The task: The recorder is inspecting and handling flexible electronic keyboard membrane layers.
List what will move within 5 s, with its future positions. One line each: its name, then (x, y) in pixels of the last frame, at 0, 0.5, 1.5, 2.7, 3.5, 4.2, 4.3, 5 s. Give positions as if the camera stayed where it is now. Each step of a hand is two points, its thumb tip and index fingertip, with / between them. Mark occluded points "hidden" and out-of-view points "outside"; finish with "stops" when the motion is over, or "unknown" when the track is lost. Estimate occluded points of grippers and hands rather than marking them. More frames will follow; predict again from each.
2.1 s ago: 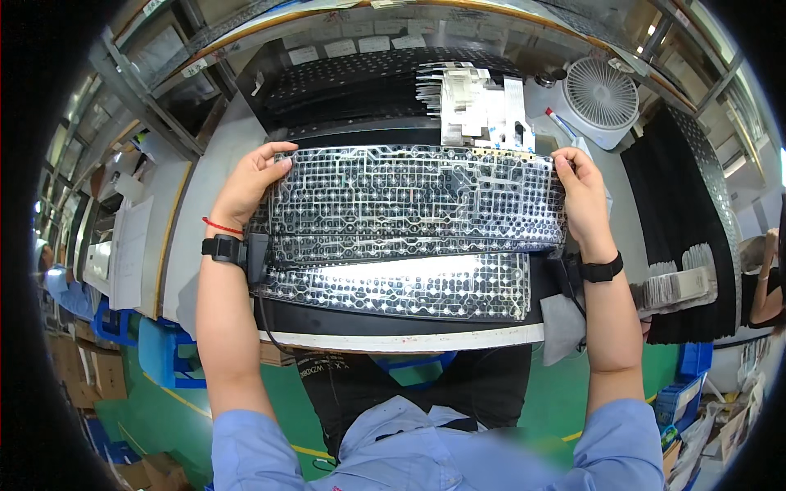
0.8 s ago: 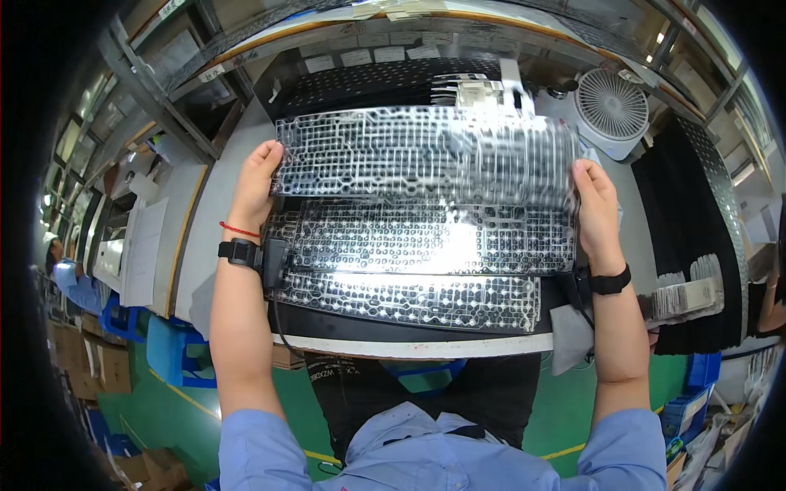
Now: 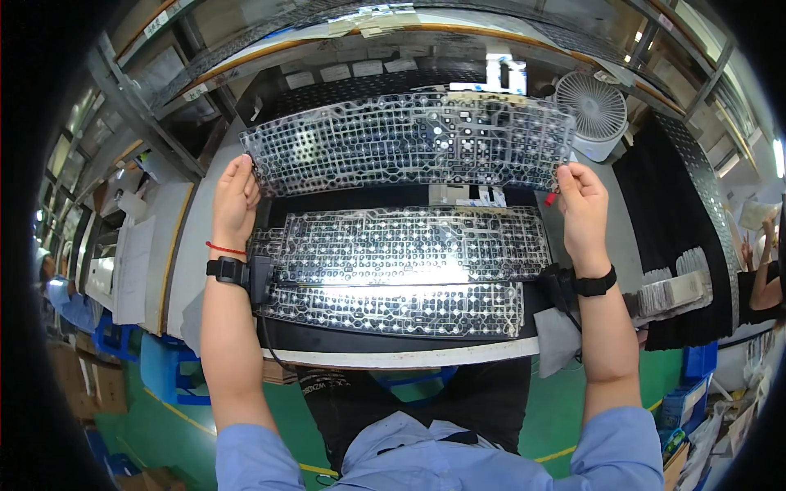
keyboard membrane sheet with black backing: (408, 140) (411, 168) (380, 94) stops
keyboard membrane sheet with black backing: (410, 245) (410, 245) (411, 251) (408, 203) (412, 185) (410, 176) stops
left hand: (244, 160)/(256, 164) (266, 163)/(272, 157) (252, 160)/(262, 153) (270, 164)/(282, 168) (265, 161)/(278, 165) (260, 161)/(273, 164) stops
right hand: (564, 169)/(555, 172) (558, 173)/(561, 158) (516, 231)/(516, 205) (543, 177)/(539, 182) (557, 169)/(547, 176) (557, 168)/(546, 173) (559, 168)/(548, 174) (565, 166)/(556, 181)

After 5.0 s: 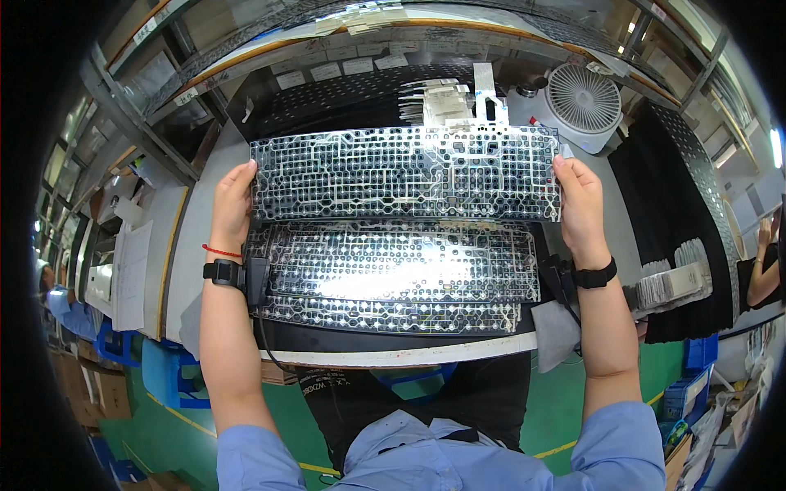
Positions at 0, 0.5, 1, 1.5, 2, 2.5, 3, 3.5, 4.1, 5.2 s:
keyboard membrane sheet with black backing: (405, 173) (405, 171) (393, 191) (410, 157) (369, 91) stops
keyboard membrane sheet with black backing: (400, 261) (400, 261) (400, 261) (400, 261) (400, 261) (398, 262) (401, 251) (399, 204) (403, 173) (406, 155)
left hand: (251, 163)/(263, 166) (247, 163)/(258, 162) (217, 163)/(239, 162) (248, 162)/(255, 164) (231, 156)/(242, 149) (240, 161)/(252, 153) (251, 163)/(264, 159) (266, 167)/(280, 172) (253, 163)/(268, 165) (244, 157)/(257, 158)
right hand: (558, 158)/(550, 174) (557, 159)/(548, 174) (579, 157)/(561, 163) (572, 175)/(581, 159) (569, 165)/(561, 151) (504, 235)/(512, 220) (515, 211)/(514, 212) (525, 186)/(523, 189) (552, 160)/(542, 167) (555, 167)/(556, 156)

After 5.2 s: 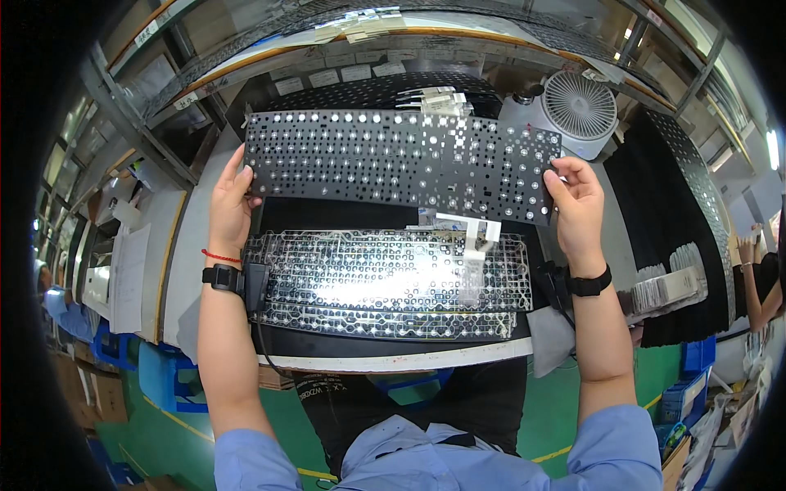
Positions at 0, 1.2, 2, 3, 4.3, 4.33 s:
keyboard membrane sheet with black backing: (403, 162) (361, 94) stops
keyboard membrane sheet with black backing: (393, 270) (398, 248) (395, 172) (400, 175) (392, 152) (389, 139)
right hand: (551, 174)/(551, 163) (509, 217)/(509, 215) (545, 169)/(534, 175) (547, 168)/(536, 173) (557, 170)/(554, 155) (558, 170)/(554, 154)

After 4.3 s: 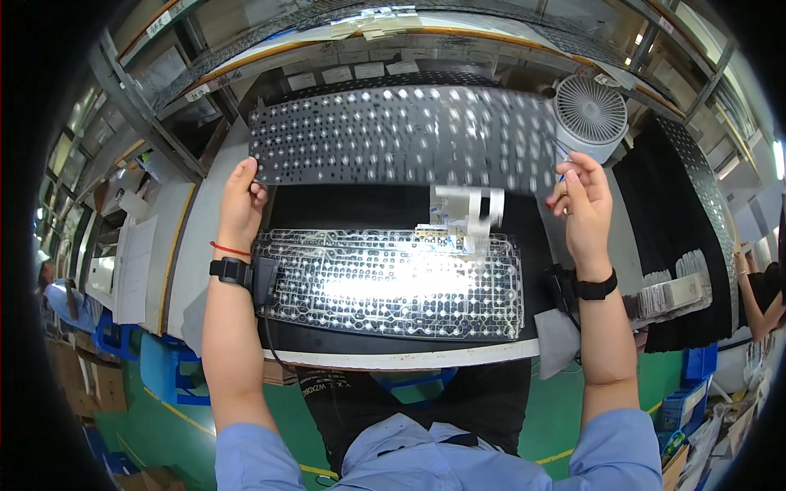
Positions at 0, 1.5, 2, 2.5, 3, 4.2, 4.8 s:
keyboard membrane sheet with black backing: (405, 137) (385, 96) stops
keyboard membrane sheet with black backing: (389, 282) (396, 279) (417, 212) (413, 205) (413, 197) (414, 161) (412, 168)
left hand: (253, 160)/(264, 160) (261, 161)/(274, 156) (295, 183)/(302, 179) (283, 167)/(294, 174) (281, 166)/(295, 172) (261, 160)/(274, 161) (256, 156)/(267, 146)
right hand: (571, 174)/(567, 158) (507, 255)/(509, 242) (544, 187)/(538, 186) (546, 180)/(540, 182) (548, 178)/(543, 182) (554, 173)/(545, 175) (558, 176)/(557, 162)

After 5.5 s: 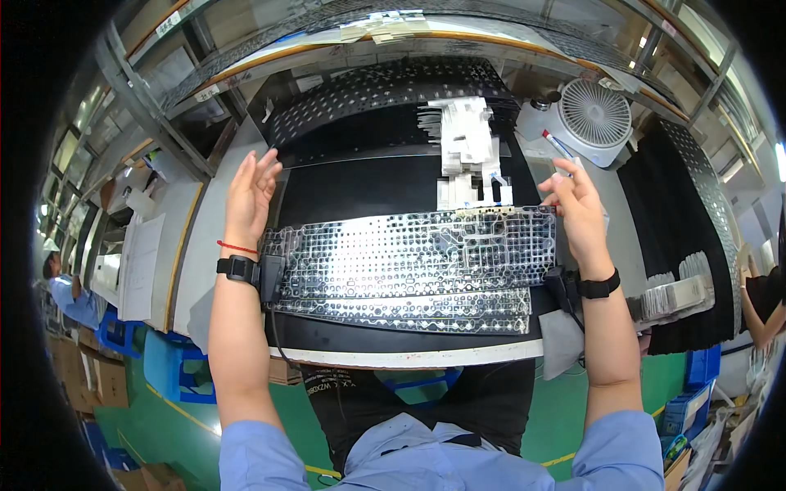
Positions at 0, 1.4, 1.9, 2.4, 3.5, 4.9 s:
keyboard membrane sheet with black backing: (415, 253) (414, 177) (414, 177) (416, 172) (387, 100) (387, 100)
left hand: (246, 159)/(258, 154) (266, 163)/(280, 164) (266, 163)/(280, 165) (262, 163)/(275, 163) (251, 157)/(259, 148) (267, 162)/(277, 153)
right hand: (550, 181)/(548, 164) (560, 174)/(550, 179) (558, 175)/(550, 181) (565, 173)/(554, 179) (565, 175)/(562, 162) (513, 260)/(507, 233)

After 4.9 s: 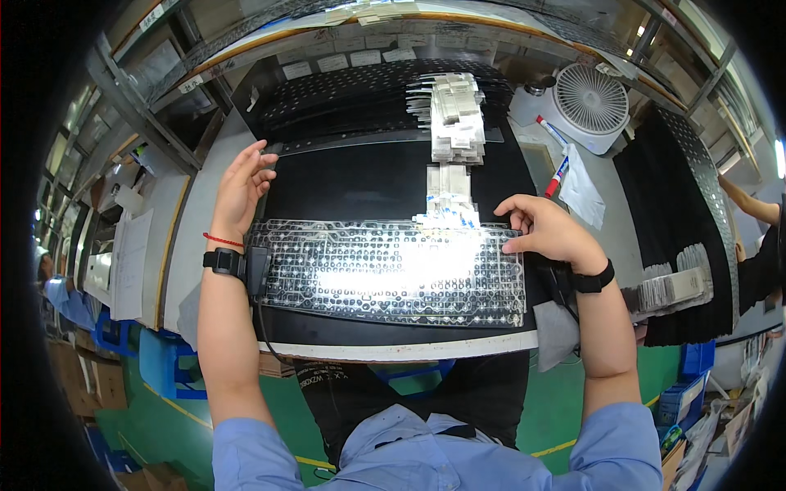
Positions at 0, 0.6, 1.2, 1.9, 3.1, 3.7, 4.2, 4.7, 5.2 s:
keyboard membrane sheet with black backing: (391, 270) (404, 241) (412, 190) (409, 183) (408, 189) (426, 184) (414, 160) (413, 138) (413, 156)
left hand: (254, 152)/(265, 142) (258, 151)/(281, 157) (272, 159)/(284, 164) (292, 183)/(282, 145) (250, 152)/(258, 149) (319, 232)/(329, 232) (259, 152)/(273, 157) (235, 154)/(251, 160) (261, 154)/(270, 154)
right hand: (507, 250)/(502, 222) (525, 190)/(521, 193) (555, 166)/(547, 166) (551, 167)/(541, 162) (543, 172)/(534, 167) (545, 171)/(535, 168) (557, 159)/(544, 164) (570, 158)/(556, 162) (559, 166)/(562, 152)

